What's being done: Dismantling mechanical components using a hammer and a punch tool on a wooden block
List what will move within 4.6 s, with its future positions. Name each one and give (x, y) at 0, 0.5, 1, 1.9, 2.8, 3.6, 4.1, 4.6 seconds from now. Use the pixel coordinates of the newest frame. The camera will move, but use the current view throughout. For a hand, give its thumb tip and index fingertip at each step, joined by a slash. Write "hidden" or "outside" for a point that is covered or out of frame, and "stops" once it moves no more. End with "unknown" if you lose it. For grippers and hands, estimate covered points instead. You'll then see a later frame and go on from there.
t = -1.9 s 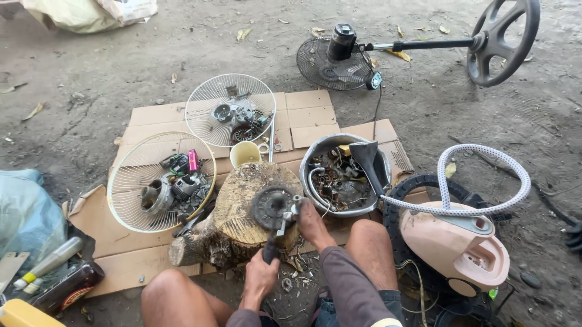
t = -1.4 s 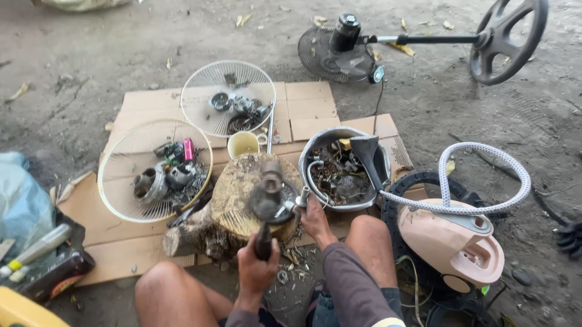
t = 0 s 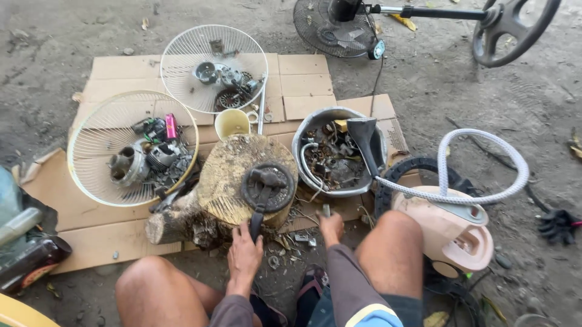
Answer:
black-handled hammer: (259, 209) (261, 172) (243, 178) (210, 215) stops
metal valve fitting with brass stem: (326, 212) (310, 235) (313, 195) (269, 194) (268, 189) (265, 195) (272, 197) (272, 198)
small silver metal valve handle: (305, 239) (305, 239) (307, 185) (232, 191) hidden hidden hidden hidden
left hand: (258, 237)/(245, 219) (254, 234)/(245, 212) (262, 221)/(238, 215) (224, 194)/(229, 192) (255, 200)/(253, 203) (246, 194)/(247, 211) (258, 197)/(260, 216) (262, 197)/(260, 218)
right hand: (319, 211)/(326, 215) (309, 239)/(315, 236) (301, 190)/(311, 187) (274, 172)/(266, 177) (272, 175)/(271, 177) (266, 173)/(267, 177) (277, 172)/(270, 181) (275, 175)/(271, 184)

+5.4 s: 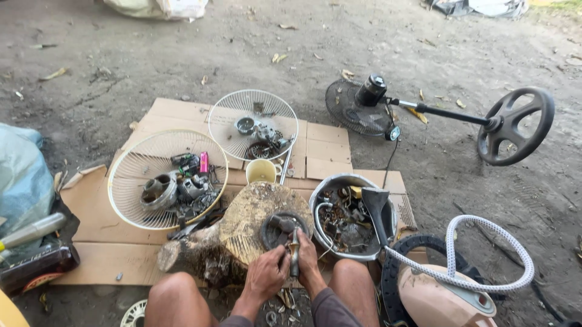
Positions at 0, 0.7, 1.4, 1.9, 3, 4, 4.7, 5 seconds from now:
metal valve fitting with brass stem: (294, 252) (293, 223) (306, 197) (310, 191) (308, 189) (308, 187) (309, 188) (313, 191)
left hand: (287, 255)/(283, 262) (285, 230)/(285, 232) (295, 204)/(294, 210) (296, 205)/(292, 201) (295, 205)/(293, 207) (294, 198)/(289, 208) (299, 203)/(298, 204) (296, 206)/(294, 198)
right hand: (301, 231)/(290, 236) (292, 215)/(286, 212) (310, 188)/(302, 182) (314, 184)/(306, 181) (310, 182)/(301, 178) (310, 181)/(304, 172) (312, 180)/(306, 169) (322, 180)/(308, 175)

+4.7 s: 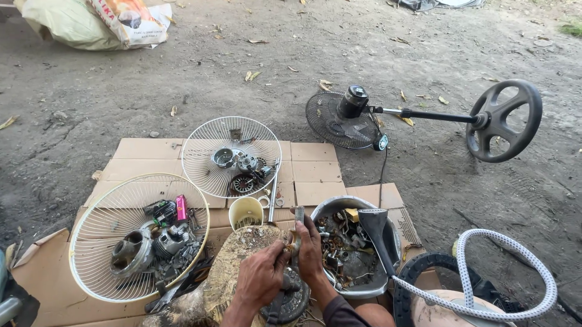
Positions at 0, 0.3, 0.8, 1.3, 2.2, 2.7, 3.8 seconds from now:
metal valve fitting with brass stem: (297, 234) (302, 235) (302, 237) (294, 247) (300, 235) (304, 237) (295, 238)
left hand: (287, 254)/(286, 254) (285, 256)/(282, 246) (292, 260)/(291, 246) (284, 254)/(280, 237) (287, 253)/(282, 262) (287, 253)/(283, 256) (282, 251)/(275, 273)
right hand: (299, 225)/(290, 212) (311, 222)/(293, 217) (307, 222)/(293, 224) (300, 231)/(285, 238) (313, 226)/(296, 223) (313, 235)/(302, 226) (306, 226)/(293, 235)

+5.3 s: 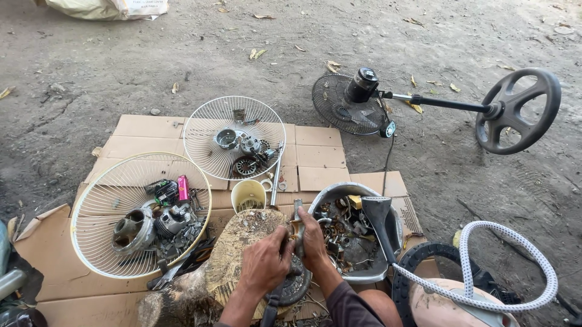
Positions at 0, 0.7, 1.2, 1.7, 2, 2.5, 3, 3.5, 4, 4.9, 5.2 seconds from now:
left hand: (292, 240)/(286, 239) (288, 235)/(279, 258) (296, 243)/(292, 232) (293, 241)/(290, 241) (292, 243)/(292, 239) (295, 247)/(294, 233) (298, 249)/(297, 235) (296, 243)/(290, 238) (290, 237)/(289, 261) (292, 239)/(288, 240) (293, 239)/(291, 239)
right hand: (304, 211)/(291, 220) (304, 213)/(290, 219) (306, 211)/(296, 217) (304, 211)/(294, 219) (308, 210)/(296, 221) (312, 207)/(302, 211) (311, 212)/(300, 215) (307, 214)/(304, 207) (308, 213)/(299, 211) (303, 209)/(294, 217) (304, 211)/(297, 211)

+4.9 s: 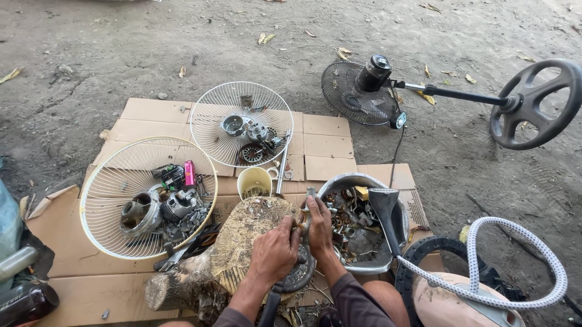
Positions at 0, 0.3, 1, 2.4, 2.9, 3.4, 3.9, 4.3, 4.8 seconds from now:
metal valve fitting with brass stem: (306, 214) (308, 213) (314, 214) (311, 212) (313, 213) (314, 212) (310, 213) (309, 213) (278, 213)
left hand: (298, 229)/(294, 230) (299, 229)/(296, 229) (305, 239)/(296, 227) (300, 231)/(295, 236) (302, 230)/(295, 230) (300, 227)/(296, 228) (298, 224)/(297, 230) (297, 226)/(293, 233) (267, 232)/(270, 248)
right hand: (310, 200)/(300, 207) (311, 201)/(304, 201) (324, 197)/(310, 201) (315, 200)/(307, 205) (318, 200)/(310, 204) (321, 198)/(311, 203) (316, 200)/(307, 205) (312, 202)/(304, 209) (267, 210)/(267, 211)

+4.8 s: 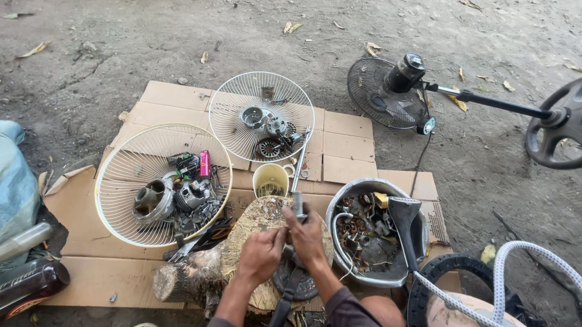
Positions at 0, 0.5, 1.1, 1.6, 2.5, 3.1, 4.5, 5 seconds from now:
metal valve fitting with brass stem: (296, 213) (280, 210) (302, 209) (327, 238) (336, 249) (330, 253) (329, 254) (339, 251)
orange and black pliers: (210, 236) (231, 226) (214, 187) (289, 251) (300, 267) (300, 273) (306, 289) (311, 290)
left hand: (283, 232)/(285, 249) (230, 219)/(233, 230) (217, 198)/(213, 202) (277, 278)/(282, 232) (275, 290)/(304, 255) (275, 294)/(301, 252) (294, 313)/(293, 262) (305, 317)/(299, 265)
right hand: (285, 210)/(285, 211) (269, 207)/(271, 207) (297, 201)/(294, 198) (335, 221)/(318, 222) (351, 229)/(333, 237) (337, 228)/(324, 238) (338, 232)/(324, 236) (358, 233)/(339, 232)

